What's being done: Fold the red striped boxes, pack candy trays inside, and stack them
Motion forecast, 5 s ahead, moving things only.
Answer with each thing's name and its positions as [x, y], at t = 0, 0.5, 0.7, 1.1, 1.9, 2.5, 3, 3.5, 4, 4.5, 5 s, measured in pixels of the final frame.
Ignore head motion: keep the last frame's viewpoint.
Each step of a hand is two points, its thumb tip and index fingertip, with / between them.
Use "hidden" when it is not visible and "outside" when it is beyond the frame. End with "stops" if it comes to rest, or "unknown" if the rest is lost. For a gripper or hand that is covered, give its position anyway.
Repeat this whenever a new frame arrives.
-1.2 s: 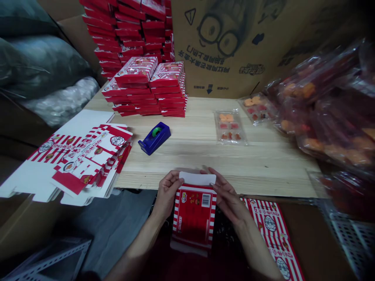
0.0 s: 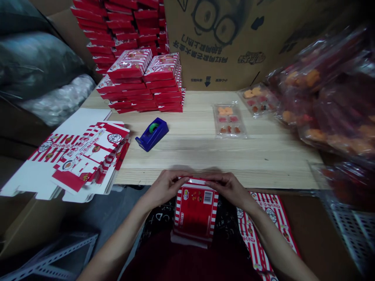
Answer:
red striped box: [195, 211] [194, 211] [194, 214] [194, 218] [194, 213] [192, 215] [193, 212] [195, 215] [210, 175] [205, 163] [206, 170]
left hand: [189, 180]/[197, 177] [188, 178]/[195, 182] [186, 187]/[196, 182] [184, 202]/[194, 185] [184, 191]/[188, 182] [180, 190]/[184, 188] [144, 137]/[142, 138] [139, 135]/[139, 140] [137, 147]/[138, 152] [207, 156]/[187, 129] [196, 154]/[194, 149]
right hand: [205, 183]/[199, 178] [203, 180]/[197, 177] [206, 187]/[199, 182] [209, 198]/[201, 189] [208, 193]/[201, 183] [205, 194]/[200, 190] [207, 193]/[204, 191] [211, 196]/[208, 194] [248, 167]/[249, 164] [223, 174]/[214, 167] [238, 166]/[234, 158]

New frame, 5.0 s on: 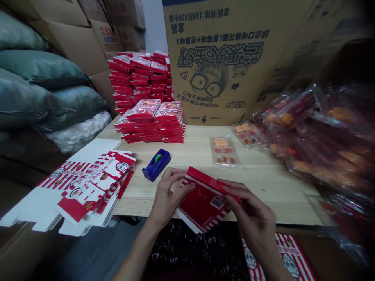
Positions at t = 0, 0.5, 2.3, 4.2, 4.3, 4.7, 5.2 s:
red striped box: [202, 200] [189, 211] [183, 194] [191, 197] [189, 200] [189, 205] [186, 216]
clear plastic candy tray: [224, 152] [224, 152] hidden [159, 197] [158, 198] [169, 192] [173, 196]
left hand: [194, 184]/[192, 180] [185, 190]/[189, 183] unknown
right hand: [229, 197]/[223, 189] [216, 189]/[211, 182] [198, 211]/[177, 177] [191, 215]/[181, 182] [187, 218]/[180, 184] [185, 222]/[187, 186] [182, 230]/[190, 194]

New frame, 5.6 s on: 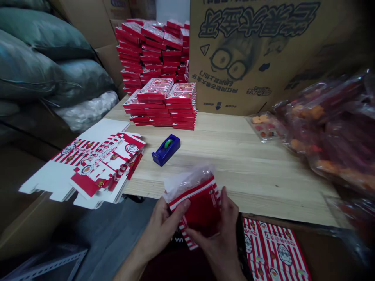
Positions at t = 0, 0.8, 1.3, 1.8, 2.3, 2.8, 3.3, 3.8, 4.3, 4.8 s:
red striped box: [196, 206] [200, 231] [202, 232] [204, 229] [207, 240] [208, 242] [209, 245] [209, 245] [211, 243] [211, 242]
clear plastic candy tray: [192, 181] [202, 213] [204, 212] [205, 208] [208, 208] [212, 211] [211, 213] hidden hidden hidden
left hand: [187, 202]/[187, 184] [196, 208]/[197, 200] [191, 206]/[191, 203] [195, 203]/[199, 198] [194, 206]/[197, 201] [198, 205]/[204, 202] [200, 208]/[206, 205] [193, 212]/[202, 210] [206, 214]/[210, 214] [207, 209]/[216, 209]
right hand: [194, 219]/[229, 188] [213, 209]/[212, 199] [216, 209]/[215, 197] [226, 207]/[218, 197] [224, 211]/[221, 207] [228, 212]/[221, 207] [229, 215]/[222, 210] [230, 227]/[219, 218] [224, 220]/[220, 220] [218, 212]/[213, 208]

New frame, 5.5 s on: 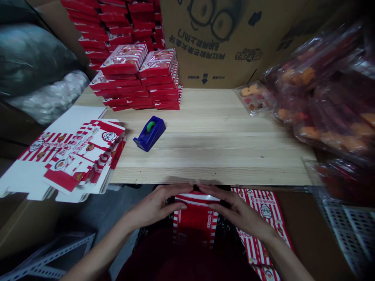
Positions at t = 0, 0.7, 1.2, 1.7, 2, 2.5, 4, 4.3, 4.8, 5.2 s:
red striped box: [196, 219] [196, 215] [197, 215] [210, 160] [197, 157] [202, 156] [153, 55] [156, 56] stops
red striped box: [86, 155] [86, 155] [86, 155] [86, 155] [86, 155] [86, 155] [83, 158] [30, 136] [191, 202] [202, 193]
left hand: [186, 205]/[196, 187] [148, 152]/[148, 144] [144, 135]/[141, 140] [137, 145]/[138, 150] [145, 147]/[148, 148] [203, 148]/[174, 128] [91, 173]/[87, 160] [55, 166]/[60, 157] [180, 171]/[176, 155] [176, 182]/[174, 165]
right hand: [209, 203]/[199, 187] [201, 193]/[196, 189] [207, 203]/[200, 196] [222, 165]/[217, 158] [212, 162]/[200, 158] [214, 163]/[210, 146] [159, 72]/[149, 59] [159, 103]/[156, 92] [197, 192]/[194, 178] [210, 184]/[205, 177]

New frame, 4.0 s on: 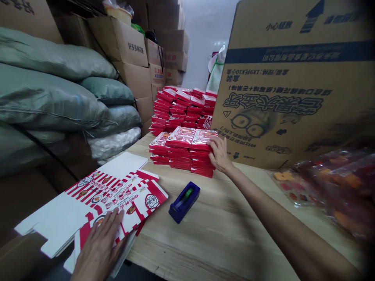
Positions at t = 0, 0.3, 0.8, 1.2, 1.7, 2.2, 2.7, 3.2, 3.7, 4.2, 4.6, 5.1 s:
red striped box: [123, 212] [125, 194] outside outside outside outside outside outside outside outside outside outside
left hand: [119, 233]/[122, 213] [123, 230]/[123, 216] outside/[238, 258] outside/[227, 268] outside outside outside/[220, 263] [232, 273]/[228, 258] [233, 276]/[230, 269] [225, 280]/[221, 267] outside outside
right hand: [211, 153]/[205, 144] [219, 186]/[215, 174] outside outside outside outside outside outside outside outside outside outside

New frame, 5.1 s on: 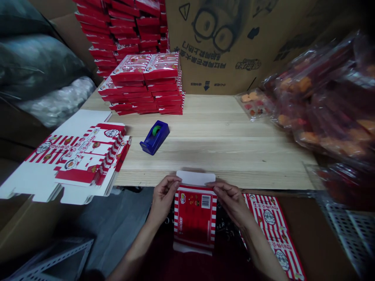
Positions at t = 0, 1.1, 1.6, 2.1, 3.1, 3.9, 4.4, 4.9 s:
red striped box: [195, 213] [195, 219] [196, 213] [195, 213] [198, 220] [198, 219] [200, 213] [209, 191]
left hand: [179, 182]/[180, 184] [183, 190]/[191, 186] [188, 184]/[195, 178] [187, 184]/[197, 179] [187, 199]/[196, 188] [167, 166]/[166, 156] [150, 138]/[147, 143] [143, 150]/[143, 155]
right hand: [214, 188]/[210, 186] [213, 194]/[208, 188] [206, 183]/[200, 178] [208, 181]/[200, 179] [211, 199]/[202, 191] [206, 192]/[201, 187] [212, 197]/[206, 191] [242, 174]/[239, 163]

